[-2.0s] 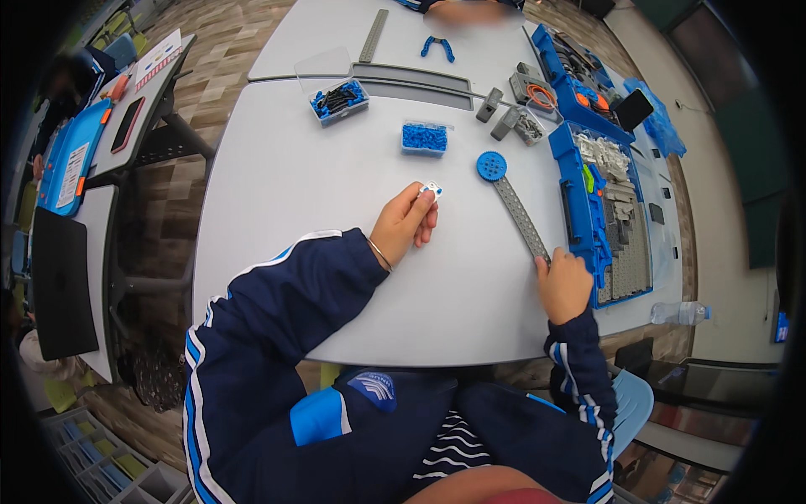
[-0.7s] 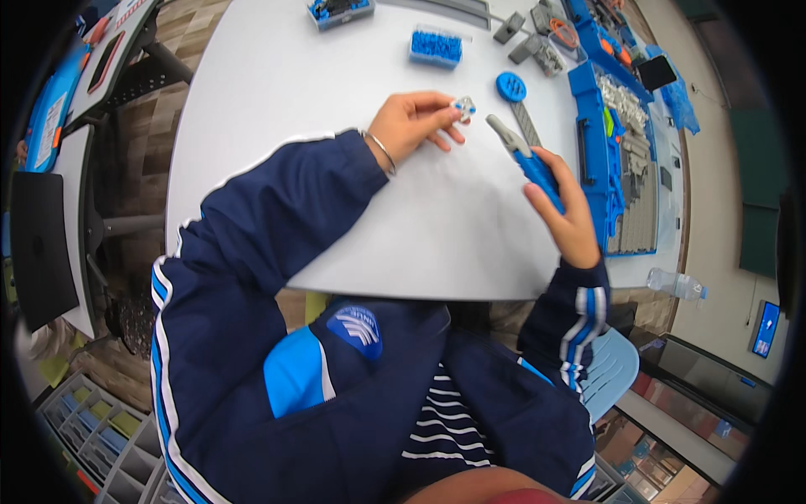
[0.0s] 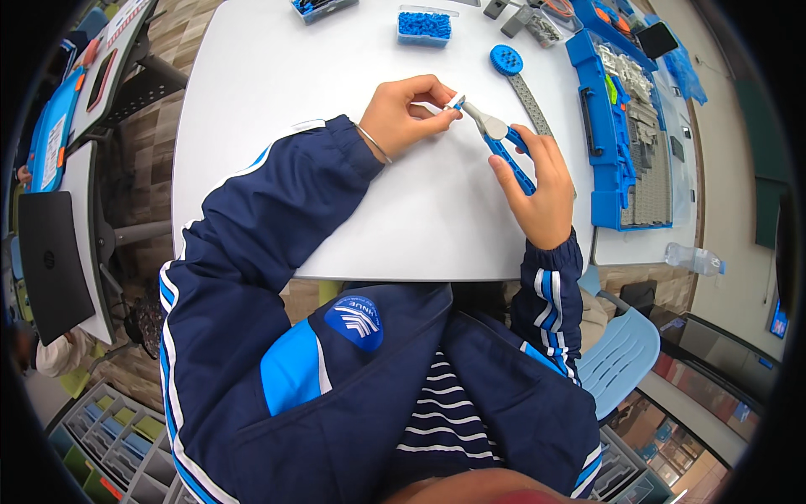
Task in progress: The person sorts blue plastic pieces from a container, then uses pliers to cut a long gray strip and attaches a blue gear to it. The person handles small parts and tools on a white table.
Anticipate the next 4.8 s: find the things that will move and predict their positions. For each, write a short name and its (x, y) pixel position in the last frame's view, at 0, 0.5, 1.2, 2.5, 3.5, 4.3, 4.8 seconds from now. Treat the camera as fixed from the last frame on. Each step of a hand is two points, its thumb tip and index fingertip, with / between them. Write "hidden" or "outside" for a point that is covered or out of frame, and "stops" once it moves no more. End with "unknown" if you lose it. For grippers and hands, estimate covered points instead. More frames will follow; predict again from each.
blue-handled pliers: (500, 141) (525, 171) (477, 62) (475, 65) (459, 84) (482, 70) (457, 89)
small white connector piece: (455, 102) (423, 79) (378, 34) (393, 29) (405, 52) (373, 48) (401, 57)
left hand: (453, 114)/(452, 107) (432, 92)/(424, 86) (409, 25)/(412, 26) (393, 5)/(423, 16) (415, 33)/(426, 18) (375, 16)/(390, 37) (401, 20)/(423, 43)
right hand: (493, 161)/(516, 130) (538, 178)/(516, 175) (464, 70)/(482, 61) (457, 77)/(477, 57) (445, 93)/(463, 70) (479, 69)/(477, 75) (440, 96)/(456, 78)

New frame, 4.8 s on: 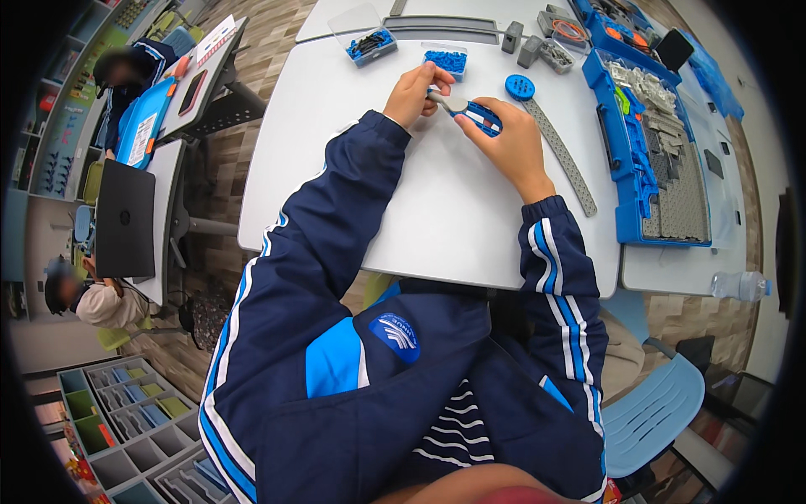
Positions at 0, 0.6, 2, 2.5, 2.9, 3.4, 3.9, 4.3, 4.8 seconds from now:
blue-handled pliers: (467, 112) (462, 119) (492, 117) (493, 122) (485, 127) hidden hidden hidden (500, 203)
left hand: (427, 62)/(449, 81) (436, 67)/(455, 92) (460, 80)/(470, 84) (439, 60)/(434, 58) (434, 35)/(440, 38) (610, 48)/(617, 44) (628, 83)/(618, 55) (618, 119)/(607, 107) (521, 132)/(535, 118)
right hand: (458, 121)/(475, 107) (451, 127)/(471, 110) (489, 123)/(497, 122) (484, 129)/(498, 122) (475, 136)/(491, 123) (471, 153)/(481, 138) (470, 154)/(477, 125) (468, 169)/(476, 146) (490, 217)/(509, 189)

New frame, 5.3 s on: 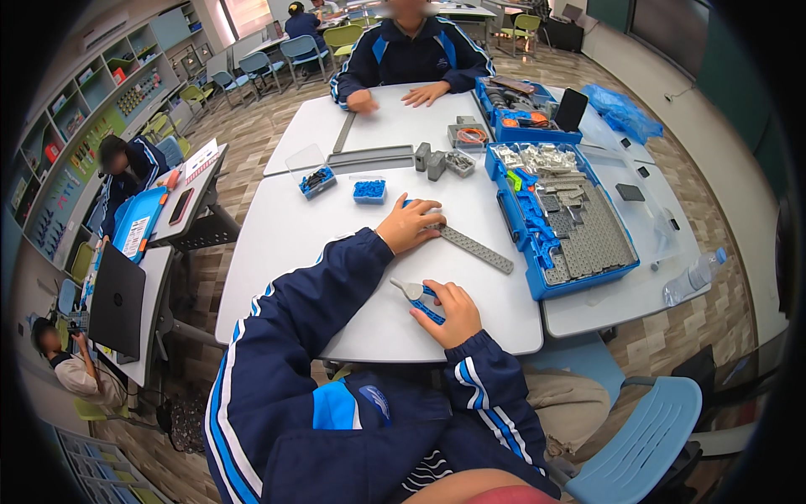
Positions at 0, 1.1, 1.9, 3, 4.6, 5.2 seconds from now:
blue-handled pliers: (421, 297) (481, 297) (471, 293) (456, 329) (457, 341) (454, 354)
long gray perforated strip with blue gear: (463, 242) (412, 235) (429, 223) (416, 210) (398, 225) (413, 225)
left hand: (434, 234)/(442, 222) (406, 264)/(410, 265) (428, 278)/(440, 262) (429, 308)/(425, 287) (427, 309)/(421, 289) (434, 310)/(428, 296)
right hand: (415, 311)/(427, 285) (468, 305)/(469, 286) (468, 298)/(468, 294) (442, 310)/(443, 301) (434, 317)/(440, 312) (436, 328)/(441, 323)

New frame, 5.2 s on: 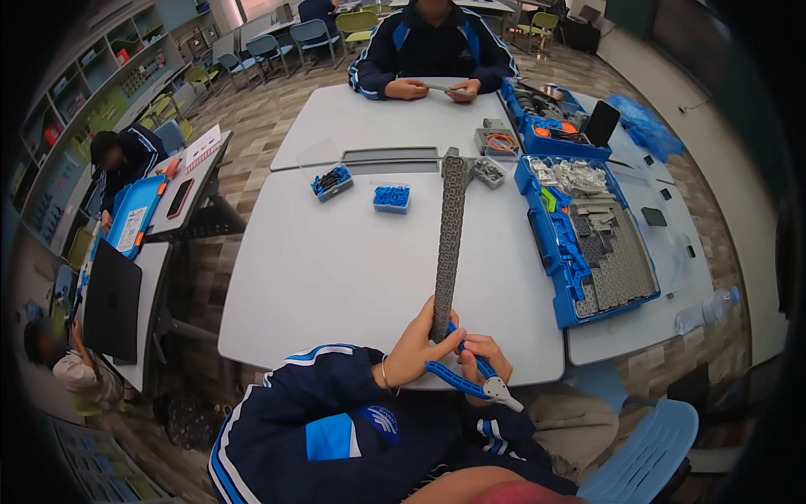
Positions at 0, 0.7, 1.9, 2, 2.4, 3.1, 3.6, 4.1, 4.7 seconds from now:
blue-handled pliers: (479, 378) (494, 376) (488, 381) (487, 381) (487, 387) (457, 390) (486, 383) (466, 388) (467, 385)
long gray perforated strip with blue gear: (450, 246) (477, 267) (443, 267) stops
left hand: (462, 333)/(455, 318) (470, 351)/(469, 335) (462, 348)/(458, 336) (462, 345)/(458, 333) (466, 346)/(459, 329) unknown
right hand: (461, 350)/(467, 346) (485, 355)/(478, 354) (471, 354)/(469, 355) (469, 355)/(468, 355) (471, 356)/(471, 355) (457, 359)/(466, 362) (467, 356)/(470, 358) (461, 353)/(465, 358) (463, 351)/(467, 358)

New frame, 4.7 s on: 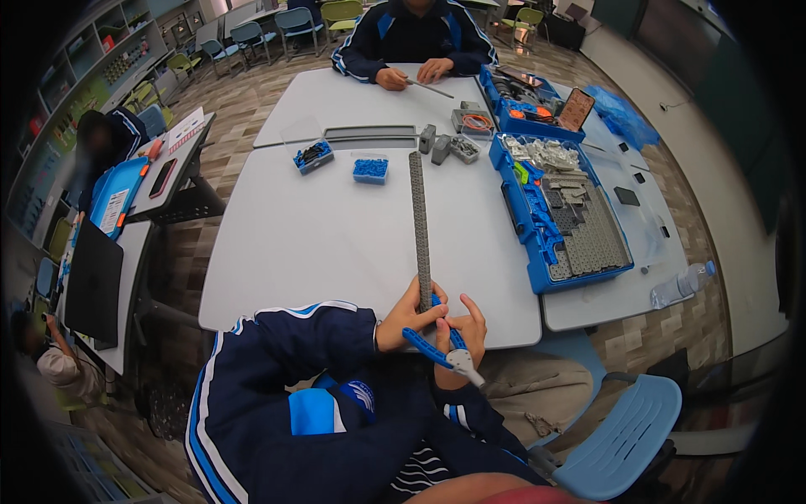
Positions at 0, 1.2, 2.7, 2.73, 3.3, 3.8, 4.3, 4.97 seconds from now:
blue-handled pliers: (447, 352) (464, 349) (439, 370) (442, 371) (468, 367) (443, 369) (463, 353) (459, 352)
long gray perforated strip with blue gear: (421, 232) (422, 242) (426, 249) (427, 249) (414, 254) (407, 252) (417, 256) (438, 249)
left hand: (446, 308)/(439, 293) (445, 307)/(440, 290) (430, 265)/(449, 280) (431, 266)/(451, 281) (432, 272)/(449, 288) (419, 263)/(417, 301) (426, 266)/(417, 301) (414, 271)/(433, 297)
right hand: (442, 317)/(446, 325) (444, 316)/(448, 322) (428, 335)/(442, 324) (431, 334)/(446, 323) (452, 333)/(462, 322) (426, 332)/(438, 325) (439, 329)/(436, 324) (436, 320)/(445, 305)

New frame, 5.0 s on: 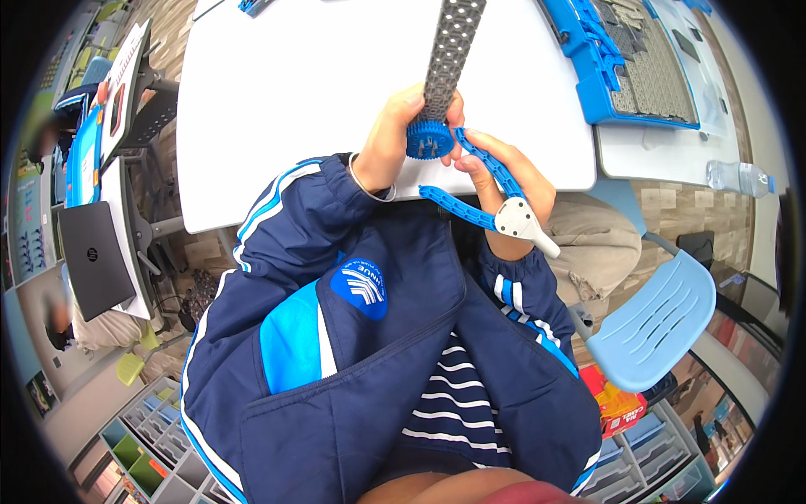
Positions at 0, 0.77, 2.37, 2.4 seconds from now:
blue-handled pliers: (495, 202) (511, 169) (465, 180) (465, 181)
long gray perforated strip with blue gear: (451, 53) (492, 76) (530, 65) (532, 66)
left hand: (416, 88)/(452, 122) (443, 115)/(463, 120) (459, 123)/(449, 112) (459, 122)/(449, 110)
right hand: (459, 156)/(471, 133) (464, 142)/(463, 138) (481, 181)/(476, 151) (481, 178)/(476, 150)

